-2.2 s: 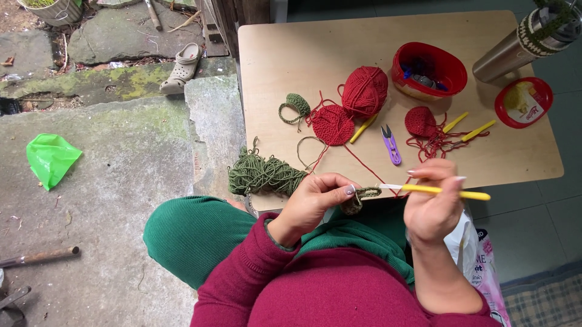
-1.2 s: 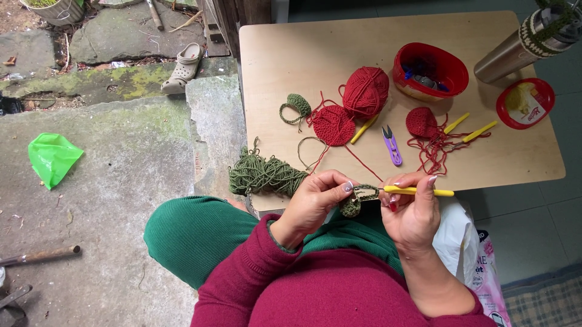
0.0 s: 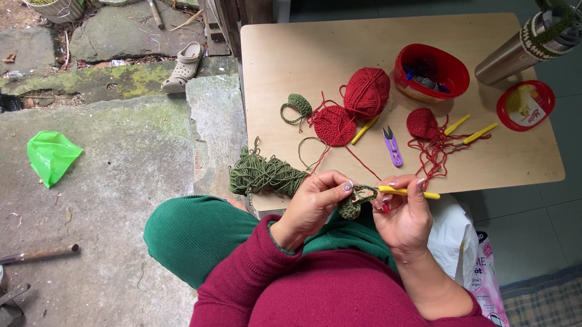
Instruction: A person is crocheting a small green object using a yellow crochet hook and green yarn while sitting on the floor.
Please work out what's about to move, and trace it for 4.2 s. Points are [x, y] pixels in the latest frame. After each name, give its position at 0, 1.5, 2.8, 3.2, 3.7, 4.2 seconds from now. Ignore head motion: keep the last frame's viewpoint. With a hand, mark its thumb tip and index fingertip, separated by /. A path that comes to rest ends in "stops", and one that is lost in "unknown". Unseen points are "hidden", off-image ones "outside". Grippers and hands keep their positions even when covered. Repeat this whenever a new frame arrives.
yellow crochet hook: [398, 192] [403, 205] [380, 214] [386, 211] [392, 208] [392, 207]
left hand: [352, 185]/[353, 184] [354, 192]/[354, 197] [355, 197]/[356, 193] [354, 196]/[353, 193] [356, 202]/[357, 203] [356, 206]/[361, 209]
right hand: [420, 181]/[397, 187] [383, 199]/[374, 190] [369, 192]/[366, 189] [363, 193]/[363, 187] [360, 201]/[362, 183] [373, 189]/[373, 200]

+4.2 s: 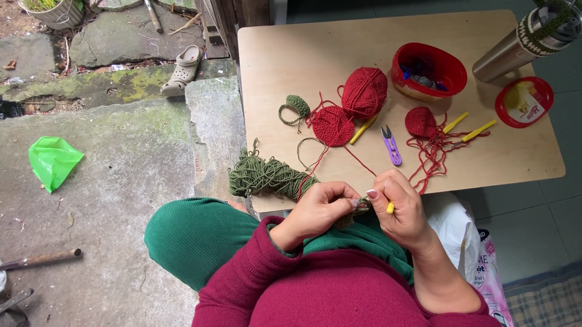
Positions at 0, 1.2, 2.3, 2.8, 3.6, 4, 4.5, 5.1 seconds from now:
yellow crochet hook: [391, 206] [392, 206] [388, 203] [394, 200] [388, 200] [388, 211] [386, 206] [374, 213]
small green crochet piece: [358, 205] [353, 192] [353, 183] [353, 180] [356, 192] [356, 194] [354, 197] [357, 177]
left hand: [355, 206]/[360, 208] [356, 194]/[362, 186] [352, 193]/[346, 164] [348, 188]/[339, 156] [357, 195]/[356, 179] [351, 193]/[343, 167] [350, 191]/[343, 168] [355, 185]/[350, 168]
right hand: [372, 188]/[372, 199] [368, 193]/[367, 190] [361, 191]/[359, 185] [365, 187]/[363, 182] [364, 188]/[358, 193] [364, 191]/[357, 181] [361, 192]/[355, 194] [356, 190]/[367, 180]

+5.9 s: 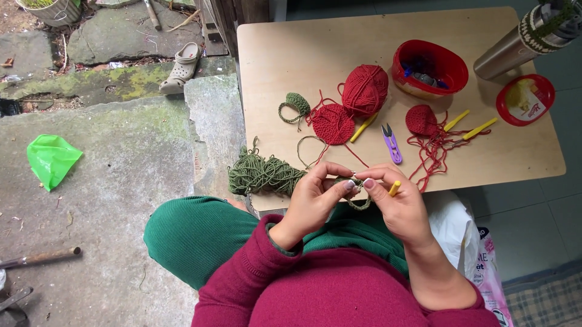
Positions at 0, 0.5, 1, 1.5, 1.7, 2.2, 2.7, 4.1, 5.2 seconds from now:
yellow crochet hook: [394, 189] [392, 180] [416, 207] [384, 210] [381, 208] [388, 205] [387, 205] [388, 207] [388, 212]
small green crochet piece: [356, 191] [359, 190] [336, 166] [334, 169] [335, 169] [334, 169] [334, 170] [336, 176] [336, 175]
left hand: [351, 185]/[350, 172] [336, 205]/[357, 170] [335, 171]/[336, 153] [334, 177]/[335, 160] [337, 177]/[335, 163] [336, 176]/[336, 163] [335, 178]/[329, 158] [336, 175]/[323, 155] [336, 176]/[323, 155]
right hand: [366, 180]/[357, 174] [365, 176]/[363, 183] [465, 189]/[399, 191] [368, 203]/[369, 199] [366, 201]/[368, 197] [377, 198]/[377, 192] [374, 199]/[375, 192] [374, 203]/[373, 198] [372, 208]/[371, 201]

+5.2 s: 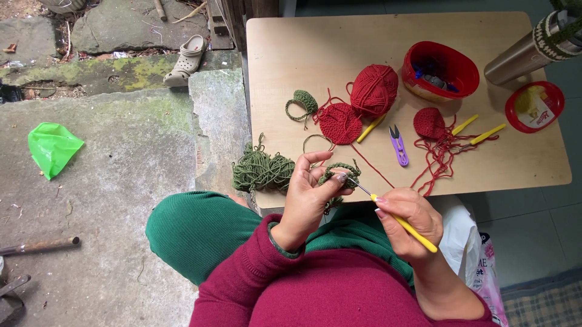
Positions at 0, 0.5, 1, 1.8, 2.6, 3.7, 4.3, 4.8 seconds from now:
yellow crochet hook: [394, 215] [380, 217] [387, 210] [376, 218] [388, 213] [391, 207] [397, 208] [397, 210]
left hand: [342, 177]/[330, 155] [341, 177]/[327, 155] [340, 176]/[330, 153] [336, 173]/[328, 155] [339, 175]/[327, 157] [346, 177]/[347, 166] [350, 173]/[350, 169] [346, 173]/[345, 171]
right hand: [377, 210]/[377, 204] [365, 211]/[364, 205] [370, 204]/[371, 197] [363, 211]/[360, 208] [372, 207]/[373, 201] [380, 204]/[382, 196] stops

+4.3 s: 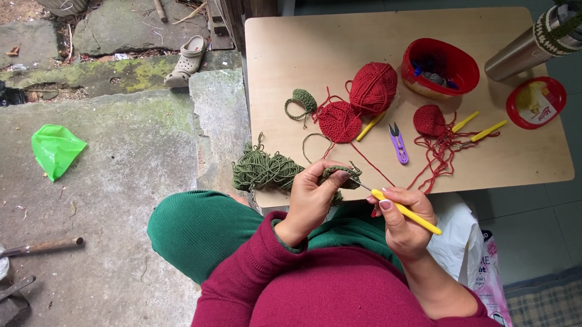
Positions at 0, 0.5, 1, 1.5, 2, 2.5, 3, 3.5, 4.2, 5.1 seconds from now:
yellow crochet hook: [397, 206] [396, 208] [393, 199] [393, 201] [387, 203] [389, 212] [399, 220] [405, 223] [410, 220] [390, 188]
small green crochet piece: [345, 177] [347, 176] [349, 177] [358, 184] [352, 180] [348, 183] [350, 192] [352, 204] [356, 212] [354, 184]
left hand: [348, 172]/[349, 168] [345, 172]/[344, 170] [345, 174]/[347, 176] [353, 182]/[355, 184] [341, 174]/[346, 175] [341, 175]/[341, 174] [348, 185]/[346, 182] [351, 199]/[347, 195] [358, 210]/[356, 205] [348, 182]/[350, 170]
right hand: [383, 203]/[384, 194] [382, 204]/[385, 195] [390, 196]/[388, 190] [386, 198]/[388, 192] [382, 201]/[384, 193] [379, 210]/[382, 201] [383, 217]/[386, 212] [386, 229]/[387, 223] [397, 223]/[392, 217] [365, 184]/[358, 184]

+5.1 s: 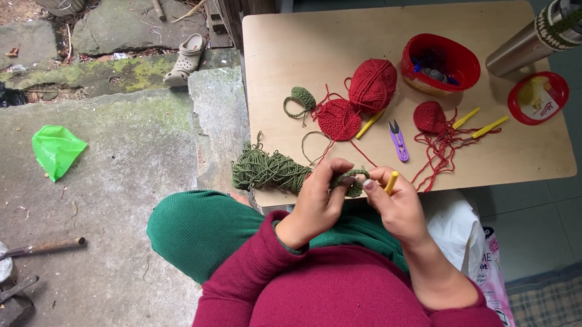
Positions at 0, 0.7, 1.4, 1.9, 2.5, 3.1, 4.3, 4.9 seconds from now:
yellow crochet hook: [390, 185] [390, 182] [382, 189] [397, 182] [386, 194] [390, 195] [408, 205] [402, 201]
left hand: [348, 179]/[349, 168] [351, 179]/[344, 162] [351, 177]/[352, 170] [354, 183]/[361, 173] [353, 177]/[355, 175] [349, 172]/[348, 172] [342, 166]/[341, 169] [342, 168]/[342, 169]
right hand: [365, 182]/[358, 181] [365, 171]/[361, 177] [366, 170]/[365, 166] [370, 174]/[370, 173] [365, 178]/[366, 177] [364, 182]/[377, 162] [396, 199]/[391, 194] [392, 191]/[389, 185]

